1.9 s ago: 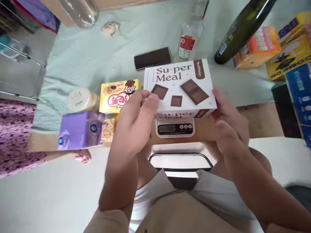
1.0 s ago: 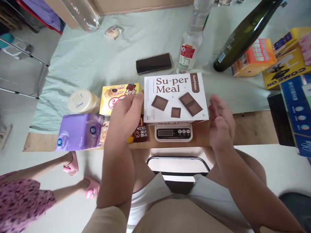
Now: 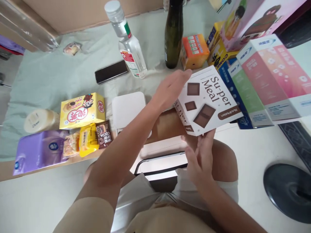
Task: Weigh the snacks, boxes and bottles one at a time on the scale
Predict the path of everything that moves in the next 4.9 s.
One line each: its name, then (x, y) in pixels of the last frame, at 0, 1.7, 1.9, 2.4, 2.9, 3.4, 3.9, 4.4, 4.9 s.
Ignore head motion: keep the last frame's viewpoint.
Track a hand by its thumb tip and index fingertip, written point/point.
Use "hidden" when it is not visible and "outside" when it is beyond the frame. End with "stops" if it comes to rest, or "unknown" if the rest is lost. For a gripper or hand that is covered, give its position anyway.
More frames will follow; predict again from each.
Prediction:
yellow cream puff box: (82, 111) (92, 112) (77, 105) (128, 106) (132, 110) stops
right hand: (184, 147)/(213, 122) (84, 126)/(89, 118) (79, 127)/(81, 115) (139, 128)/(138, 113) (167, 118)/(163, 109) (168, 118)/(166, 113) (144, 131)/(155, 105) (146, 130)/(155, 106) (145, 128)/(149, 106)

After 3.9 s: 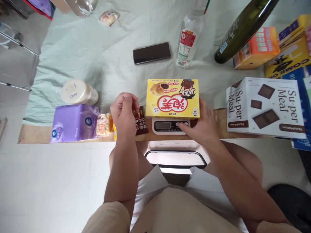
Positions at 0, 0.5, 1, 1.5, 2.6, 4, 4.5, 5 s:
yellow cream puff box: (173, 98) (173, 98) (173, 97) (174, 96) (281, 103) stops
purple tissue pack: (74, 123) (74, 123) (74, 123) (74, 123) (74, 123) (75, 125) (79, 85) (174, 87)
left hand: (129, 92)/(135, 103) (123, 94)/(132, 103) (139, 98)/(148, 102) (143, 98)/(151, 100) (136, 109)/(167, 96) unknown
right hand: (178, 123)/(196, 98) (183, 123)/(197, 100) (191, 121)/(198, 99) (191, 122)/(197, 101) (291, 154)/(300, 148) (56, 159)/(70, 138) (85, 161)/(82, 135) (188, 118)/(179, 104)

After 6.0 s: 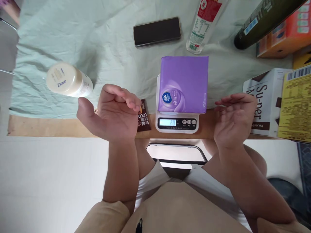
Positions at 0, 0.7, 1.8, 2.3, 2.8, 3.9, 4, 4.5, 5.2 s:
purple tissue pack: (184, 85) (181, 84) hidden outside stops
brown cocoa snack packet: (143, 116) (143, 116) (143, 116) (143, 116) (143, 116) (139, 111) (144, 108) (181, 99) (181, 98)
left hand: (74, 81)/(122, 99) (139, 96)/(162, 84) (197, 195)/(255, 132) unknown
right hand: (231, 109)/(231, 100) (195, 126)/(205, 93) unknown

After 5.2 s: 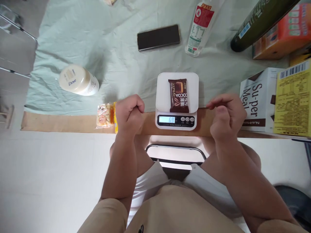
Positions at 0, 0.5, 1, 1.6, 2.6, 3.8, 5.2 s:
brown cocoa snack packet: (178, 95) (178, 95) (180, 94) (238, 106) (230, 113) stops
small yellow packet: (116, 116) (116, 116) (116, 116) (116, 116) (116, 116) (124, 109) (185, 94)
left hand: (143, 100)/(140, 115) (164, 98)/(168, 92) (175, 95)/(173, 91) (265, 116)/(250, 102) (154, 73)/(163, 82) (109, 98)/(119, 104) (148, 75)/(143, 101)
right hand: (218, 106)/(208, 106) (192, 109)/(191, 101) (184, 110)/(183, 101) (222, 133)/(246, 109) (196, 135)/(195, 123) (116, 134)/(126, 110) (220, 106)/(211, 94)

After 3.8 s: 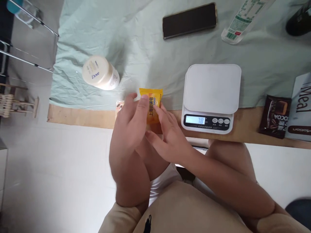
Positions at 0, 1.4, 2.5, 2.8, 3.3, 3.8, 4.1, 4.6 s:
small yellow packet: (152, 105) (230, 88) (225, 87) (222, 87) (227, 86) outside (293, 107) (288, 115)
left hand: (141, 91)/(146, 98) (200, 61)/(181, 96) (247, 83)/(225, 85) (241, 82)/(223, 84) (240, 84)/(232, 85) outside outside outside
right hand: (143, 132)/(150, 105) (289, 105)/(267, 88) (231, 108)/(232, 86) (230, 107)/(231, 85) (231, 116)/(235, 91) (296, 142)/outside (276, 143)/outside (284, 158)/outside

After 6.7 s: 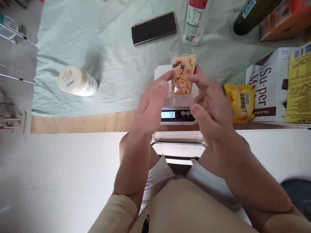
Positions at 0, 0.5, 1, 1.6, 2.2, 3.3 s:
clear-wrapped pastry snack: (183, 75) (177, 82) (177, 83) (177, 83) (177, 83) (262, 81)
left hand: (166, 73)/(178, 73) (165, 75)/(174, 89) (121, 90)/(119, 87) (134, 90)/(140, 97) (139, 92)/(146, 95) (266, 117)/(257, 95)
right hand: (190, 104)/(185, 77) (193, 91)/(184, 72) (232, 101)/(222, 88) (196, 114)/(191, 93) (198, 110)/(195, 89) (242, 121)/(261, 86)

